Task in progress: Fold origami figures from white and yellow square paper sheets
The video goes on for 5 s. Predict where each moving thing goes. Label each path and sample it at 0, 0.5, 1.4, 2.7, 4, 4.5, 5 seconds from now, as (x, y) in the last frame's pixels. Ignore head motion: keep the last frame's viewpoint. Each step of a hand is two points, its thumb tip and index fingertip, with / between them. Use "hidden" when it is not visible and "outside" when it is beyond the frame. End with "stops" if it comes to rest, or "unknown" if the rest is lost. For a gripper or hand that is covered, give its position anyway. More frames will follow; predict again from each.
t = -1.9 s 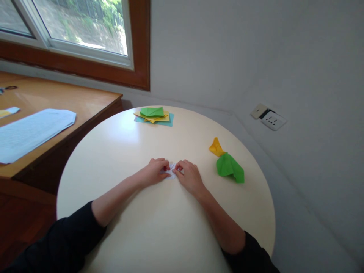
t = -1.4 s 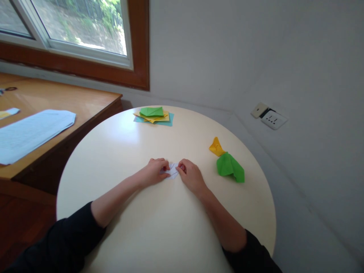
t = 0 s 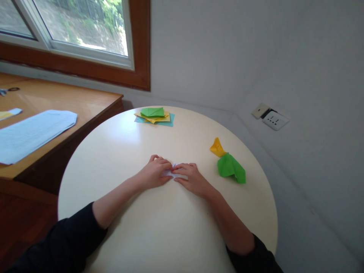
left hand: (170, 176)/(172, 174) (169, 176)/(174, 172) (172, 169)/(175, 163) (171, 165)/(174, 162) (172, 174)/(176, 172) (172, 170)/(175, 170) (170, 169)/(172, 173)
right hand: (175, 179)/(170, 175) (176, 179)/(172, 175) (177, 167)/(174, 165) (179, 166)/(177, 163) (180, 167)/(176, 164) (177, 174)/(174, 167) (177, 169)/(175, 169)

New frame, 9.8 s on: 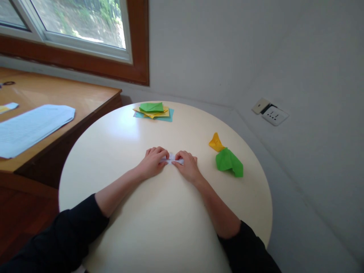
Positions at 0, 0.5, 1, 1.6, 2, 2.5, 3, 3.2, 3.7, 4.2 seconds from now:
right hand: (174, 161)/(175, 161) (173, 161)/(172, 158) (173, 161)/(170, 158) (177, 165)/(168, 158) (176, 161)/(172, 157) (174, 163)/(172, 163) stops

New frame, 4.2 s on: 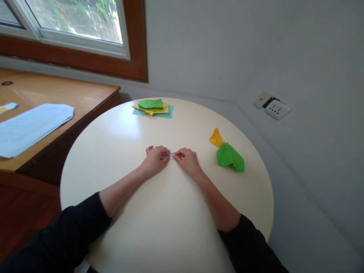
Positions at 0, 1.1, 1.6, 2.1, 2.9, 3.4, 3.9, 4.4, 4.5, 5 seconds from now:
white origami paper: (172, 155) (171, 156) (172, 155) (172, 155) (172, 155) (172, 155) (173, 156) (171, 148) (170, 146) (180, 146)
left hand: (168, 156)/(169, 157) (164, 161)/(170, 161) (164, 164)/(175, 158) (165, 165)/(174, 158) (165, 162)/(173, 161) (166, 162)/(174, 161) (167, 162)/(172, 161) (166, 155)/(168, 147) (169, 152)/(167, 144) (186, 155)/(180, 147)
right hand: (174, 156)/(174, 158) (174, 157)/(174, 158) (174, 156)/(174, 158) (174, 156)/(174, 157) (174, 156)/(175, 156) (178, 157)/(180, 155) (180, 156)/(181, 156) (181, 153)/(186, 155) (179, 151)/(184, 154) (181, 148)/(182, 150)

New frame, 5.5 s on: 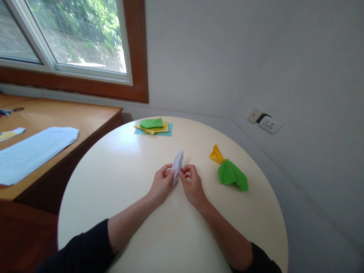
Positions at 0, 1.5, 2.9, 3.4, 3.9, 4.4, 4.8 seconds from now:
left hand: (180, 170)/(178, 167) (178, 171)/(179, 170) (181, 173)/(182, 175) stops
right hand: (180, 172)/(182, 172) (184, 173)/(179, 171) (184, 176)/(182, 177) (183, 178)/(179, 180) (182, 178)/(176, 177) (176, 180)/(179, 178) (178, 179)/(180, 179)

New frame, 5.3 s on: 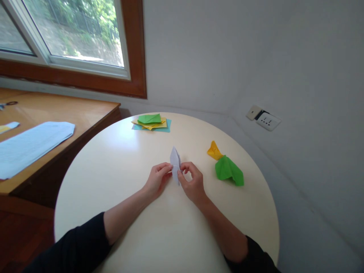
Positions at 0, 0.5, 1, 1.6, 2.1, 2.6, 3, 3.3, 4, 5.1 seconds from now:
left hand: (175, 166)/(175, 170) (175, 166)/(175, 169) (175, 164)/(173, 166) (177, 167)/(176, 167) (177, 168)/(176, 170) (177, 166)/(173, 168) (176, 166)/(171, 166) (177, 166)/(176, 164) (179, 169)/(178, 168) (177, 166)/(170, 159)

